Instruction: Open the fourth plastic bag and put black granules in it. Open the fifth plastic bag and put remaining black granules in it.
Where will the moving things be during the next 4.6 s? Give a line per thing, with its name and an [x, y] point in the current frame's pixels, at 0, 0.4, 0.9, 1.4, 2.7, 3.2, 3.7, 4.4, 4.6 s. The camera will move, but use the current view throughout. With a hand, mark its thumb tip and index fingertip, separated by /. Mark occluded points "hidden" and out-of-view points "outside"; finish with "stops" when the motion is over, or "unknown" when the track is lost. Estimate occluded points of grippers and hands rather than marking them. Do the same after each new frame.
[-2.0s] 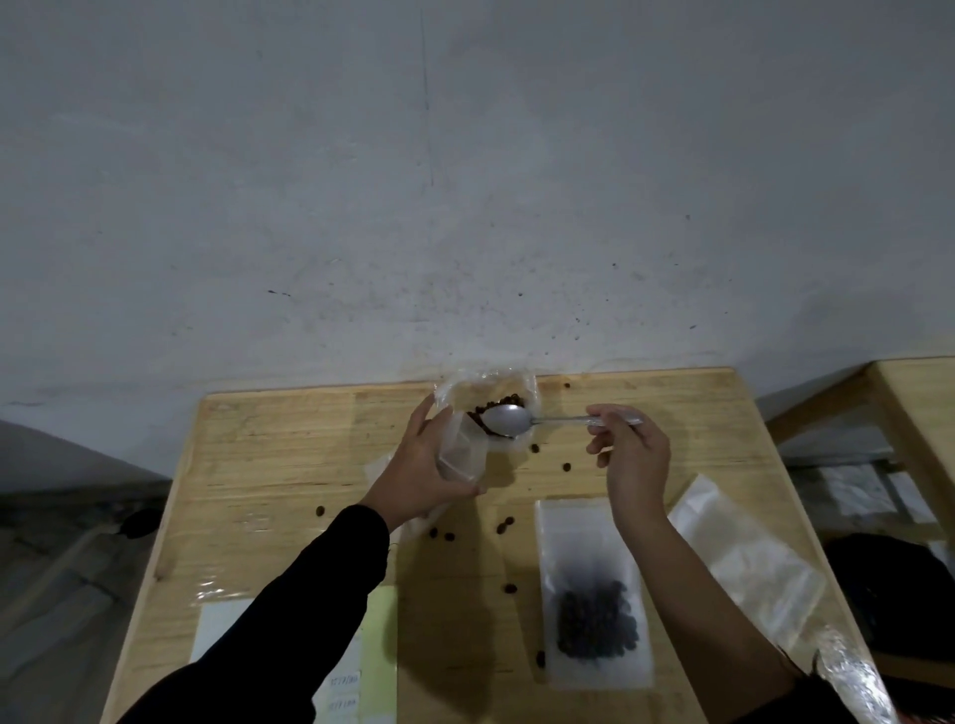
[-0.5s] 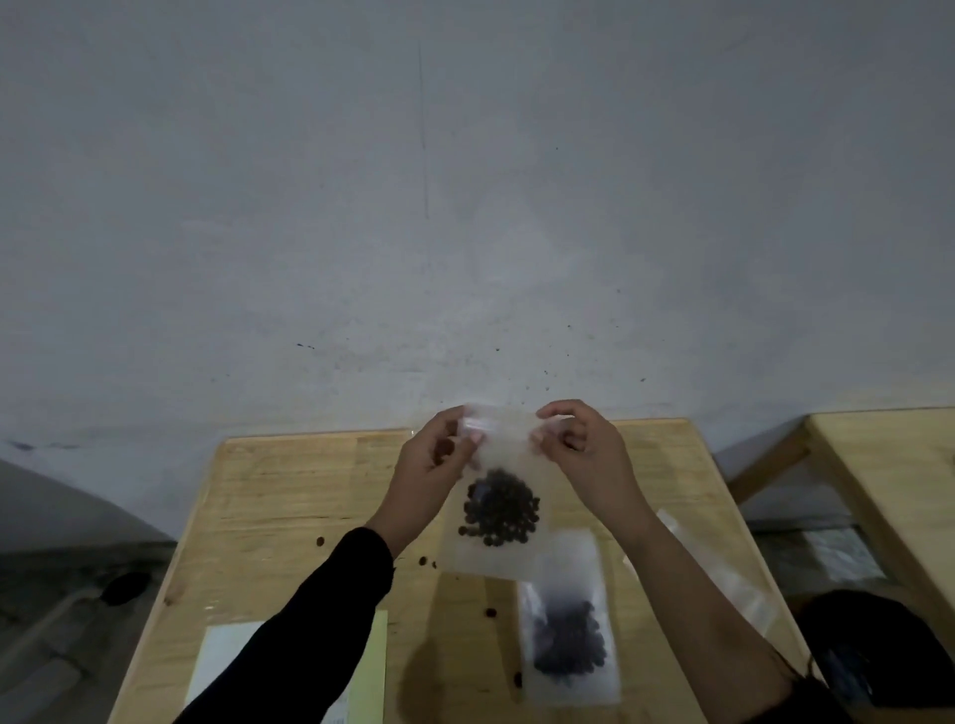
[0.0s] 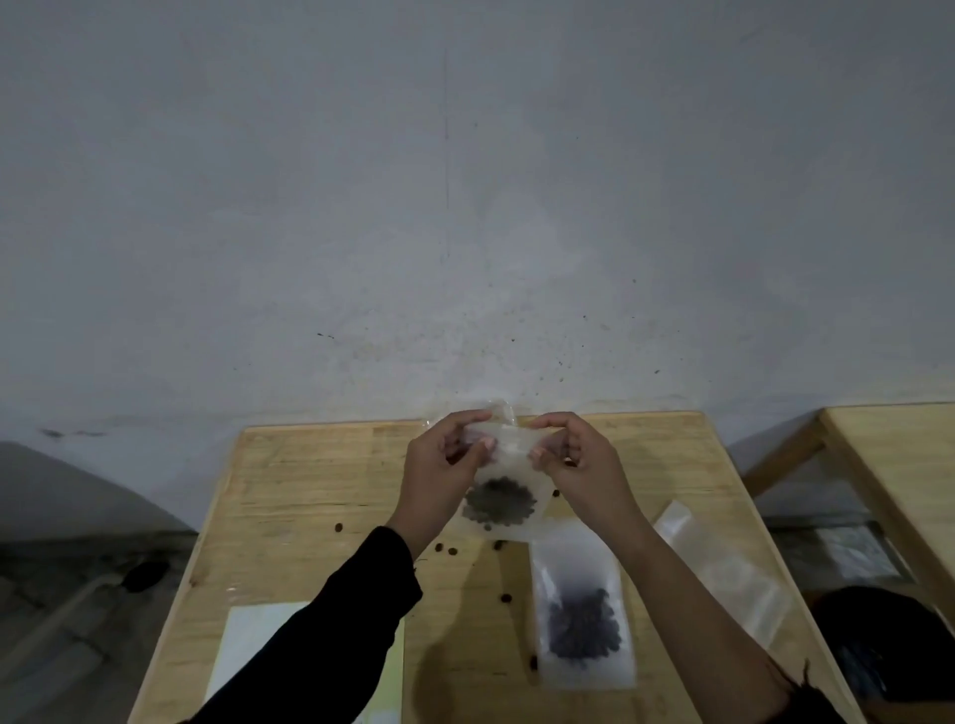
small clear zip bag: [501, 482] [493, 496] [519, 524] [592, 599] [582, 596] stops
small clear zip bag: [727, 575] [727, 575] [727, 575] [727, 575] [703, 565] [762, 599] [715, 487] [529, 451] [525, 453]
left hand: [492, 444]/[491, 414] [488, 462]/[494, 436] [500, 472]/[505, 449] [563, 533]/[557, 522] [699, 615]/[673, 540] [753, 618]/[743, 567] [727, 481]/[690, 435] [524, 429]/[516, 394] [513, 424]/[508, 393]
right hand: [530, 453]/[529, 428] [506, 467]/[514, 446] [549, 479]/[553, 457] [610, 532]/[630, 525] [711, 619]/[741, 548] [794, 581]/[795, 573] [734, 452]/[704, 456] [525, 412]/[509, 406] [516, 413]/[505, 407]

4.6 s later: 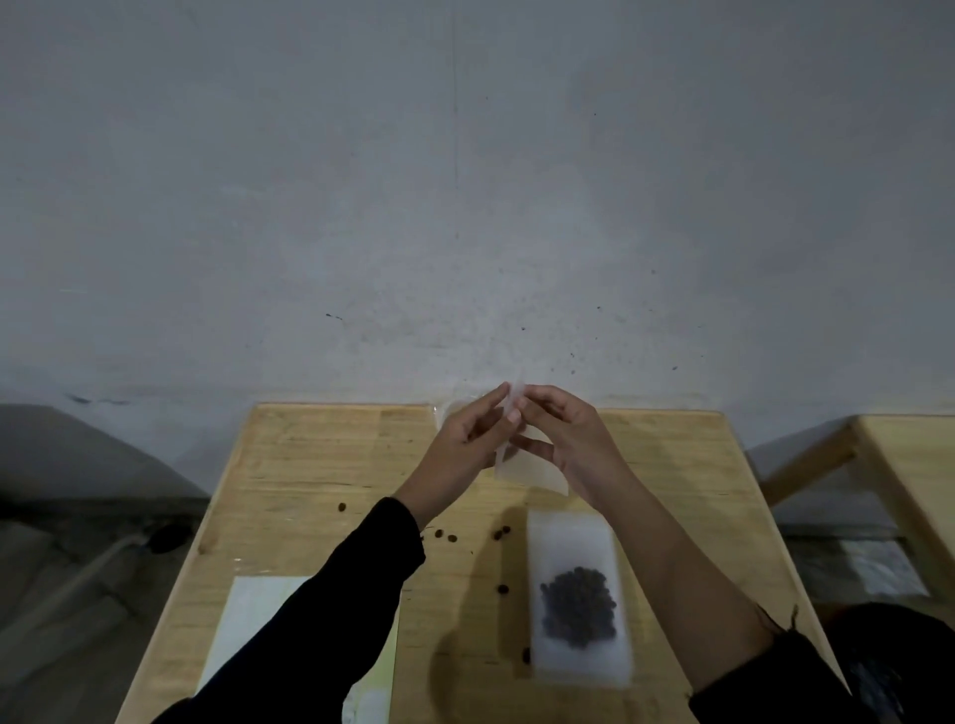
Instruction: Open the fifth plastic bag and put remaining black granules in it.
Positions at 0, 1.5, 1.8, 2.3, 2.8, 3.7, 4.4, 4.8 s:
metal spoon: [475, 441] [475, 441] [475, 441] [475, 441] [475, 441] hidden [496, 456] [491, 428]
small clear zip bag: [525, 445] [555, 487] [528, 464] [545, 473] [537, 460] [508, 470] [431, 468] [433, 459]
left hand: [514, 414]/[513, 382] [534, 445]/[551, 438] [494, 432]/[506, 428] [569, 537]/[552, 392] [576, 493]/[544, 403] [550, 496]/[534, 425] [467, 493]/[455, 427] [472, 476]/[445, 412]
right hand: [518, 403]/[507, 397] [551, 435]/[543, 459] [542, 453]/[545, 476] [554, 446]/[562, 466] [553, 449]/[544, 448] [500, 475]/[513, 450] [519, 467]/[535, 461] [511, 411]/[502, 421]

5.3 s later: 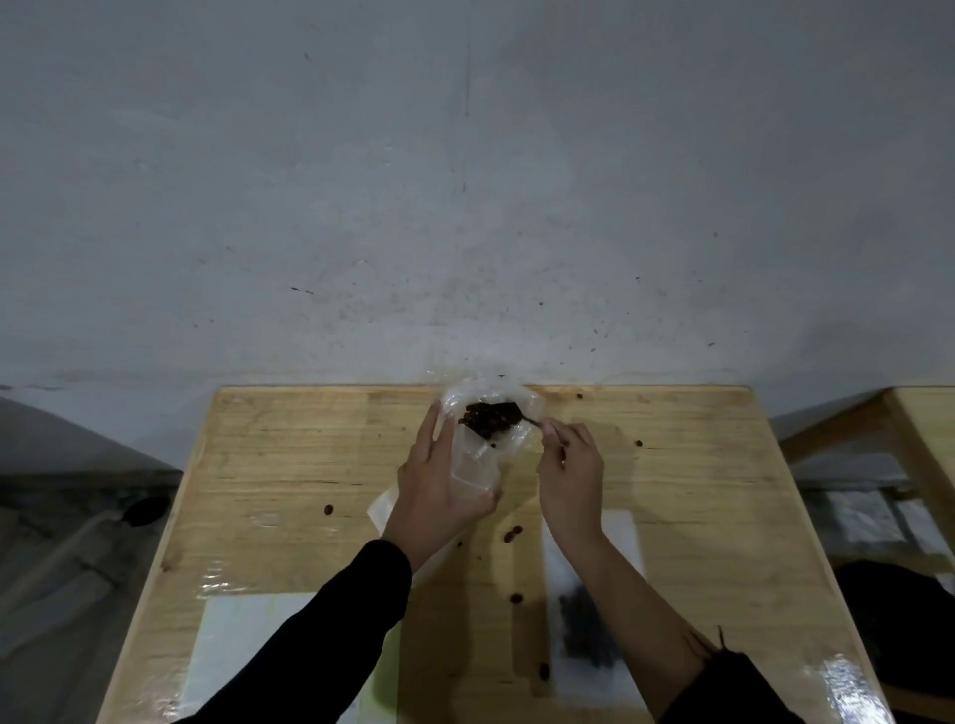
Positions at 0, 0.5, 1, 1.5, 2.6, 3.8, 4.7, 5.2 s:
metal spoon: [527, 419] [505, 448] [553, 451] [557, 467] [529, 460] [566, 457] [555, 435] [532, 449]
small clear zip bag: [460, 484] [449, 494] [456, 500] [458, 506] [463, 501] [467, 509] [475, 502] [472, 492]
left hand: [505, 491]/[457, 408] [504, 502]/[455, 413] [514, 498]/[450, 410] [510, 507]/[451, 419] [518, 519]/[481, 427] [522, 517]/[473, 436] [524, 522]/[487, 438] [532, 507]/[499, 419]
right hand: [550, 423]/[537, 412] [546, 461]/[532, 456] [601, 438]/[574, 442] [587, 452]/[565, 452] [559, 472]/[550, 468] [593, 454]/[575, 442] [577, 443]/[562, 431] [559, 462]/[549, 453]

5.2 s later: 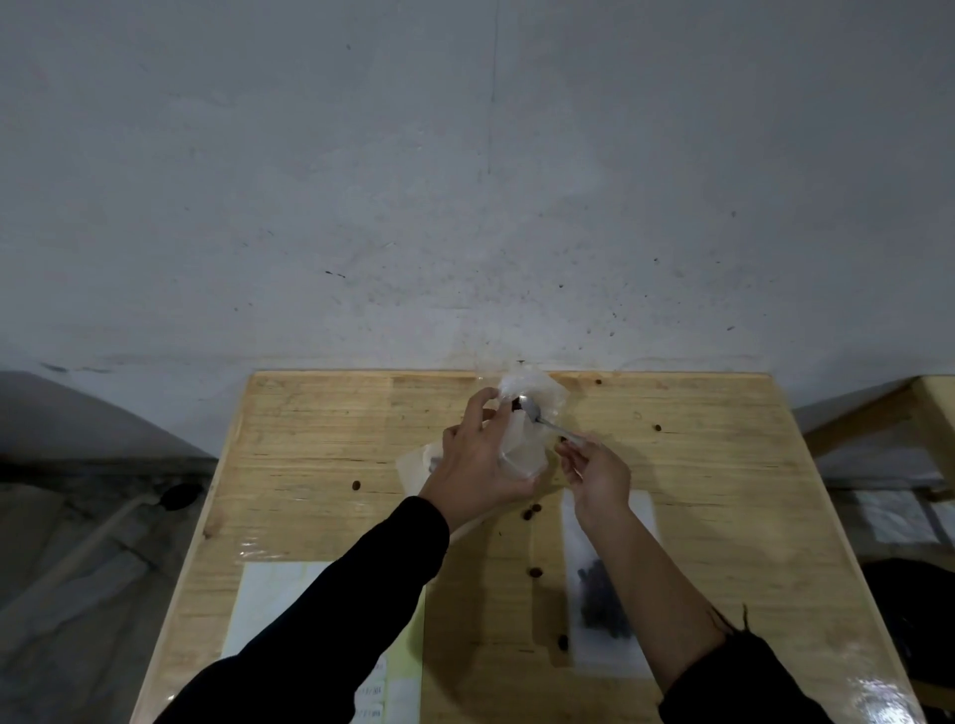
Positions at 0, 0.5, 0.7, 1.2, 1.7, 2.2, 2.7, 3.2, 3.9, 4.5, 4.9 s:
metal spoon: [552, 427] [544, 428] [562, 417] [566, 413] [578, 426] [546, 432] [561, 424] [565, 418] [551, 392] [549, 386] [560, 393]
small clear zip bag: [494, 464] [482, 459] [472, 466] [481, 469] [492, 477] [497, 487] [479, 478] [478, 473] [494, 488] [488, 481] [485, 469]
left hand: [552, 477]/[520, 397] [530, 468]/[494, 394] [525, 467]/[484, 398] [535, 467]/[482, 394] [544, 481]/[496, 409] [544, 500]/[515, 416] [532, 476]/[483, 399] [533, 464]/[477, 396] [547, 482]/[490, 430] [539, 481]/[489, 416] [537, 472]/[492, 407]
right hand: [578, 442]/[568, 434] [582, 442]/[573, 436] [616, 426]/[595, 422] [611, 402]/[589, 405] [605, 416]/[587, 419] [567, 448]/[559, 442] [595, 443]/[583, 435] [611, 413]/[590, 412] [568, 416]/[554, 393] [560, 423]/[550, 391] [585, 407]/[574, 393]

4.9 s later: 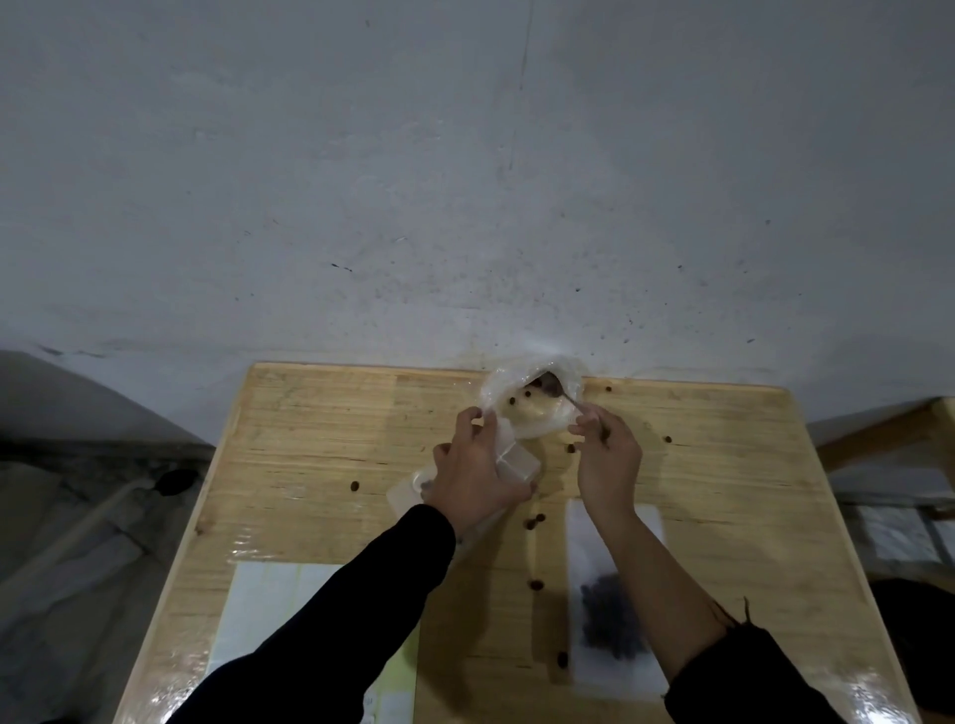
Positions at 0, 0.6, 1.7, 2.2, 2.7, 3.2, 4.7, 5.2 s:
metal spoon: [570, 400] [546, 429] [637, 415] [655, 443] [643, 443] [638, 447] hidden [652, 464]
small clear zip bag: [489, 476] [483, 466] [476, 479] [482, 478] [478, 486] [477, 481] [536, 455] [663, 484]
left hand: [544, 482]/[499, 412] [534, 472]/[503, 394] [533, 477]/[482, 397] [536, 474]/[483, 404] [535, 476]/[477, 402] [537, 477]/[484, 400] [614, 461]/[533, 354] [642, 388]/[644, 361]
right hand: [595, 416]/[585, 401] [573, 451]/[563, 444] [689, 428]/[671, 416] [686, 481]/[684, 456] [684, 488]/[678, 462] [675, 492]/[666, 471] [564, 434]/[556, 438] [739, 412]/[772, 371]

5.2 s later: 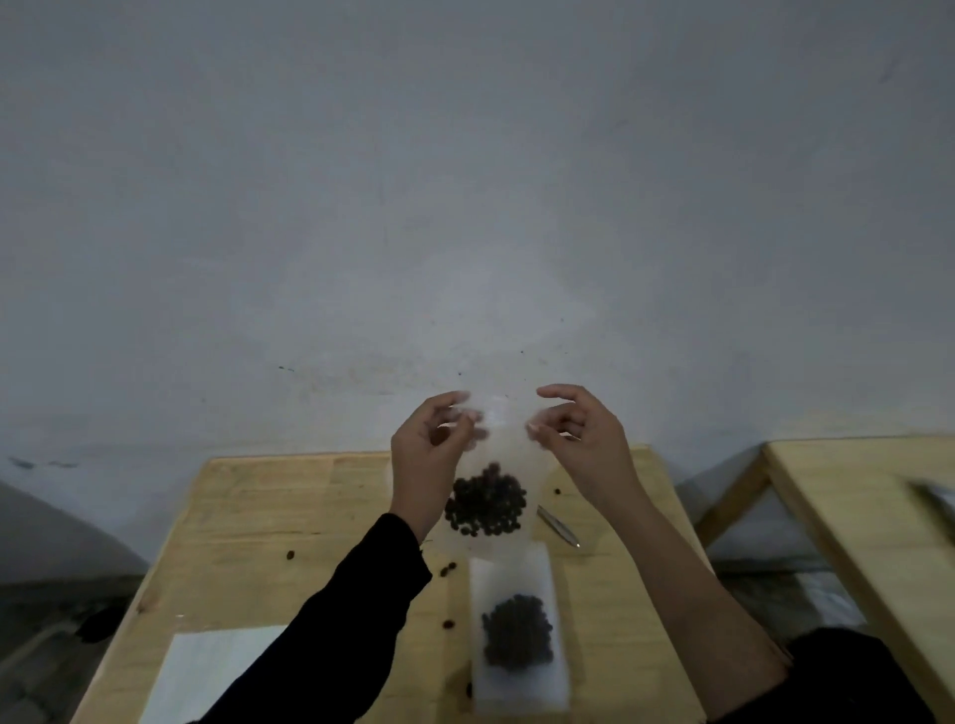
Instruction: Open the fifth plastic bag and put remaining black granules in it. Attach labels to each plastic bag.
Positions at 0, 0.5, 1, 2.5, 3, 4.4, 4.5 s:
small clear zip bag: [488, 478] [514, 489] [423, 463] [154, 700] [166, 684] [373, 558] [373, 558]
left hand: [468, 416]/[468, 400] [502, 441]/[499, 422] [415, 424]/[423, 410] [125, 677]/[103, 643] [139, 660]/[126, 619] [376, 517]/[366, 471] [375, 516]/[365, 470]
right hand: [528, 426]/[536, 396] [535, 439]/[537, 424] [442, 427]/[451, 413] [310, 677]/[310, 663] [311, 657]/[302, 671] [381, 491]/[389, 492] [380, 490]/[388, 493]

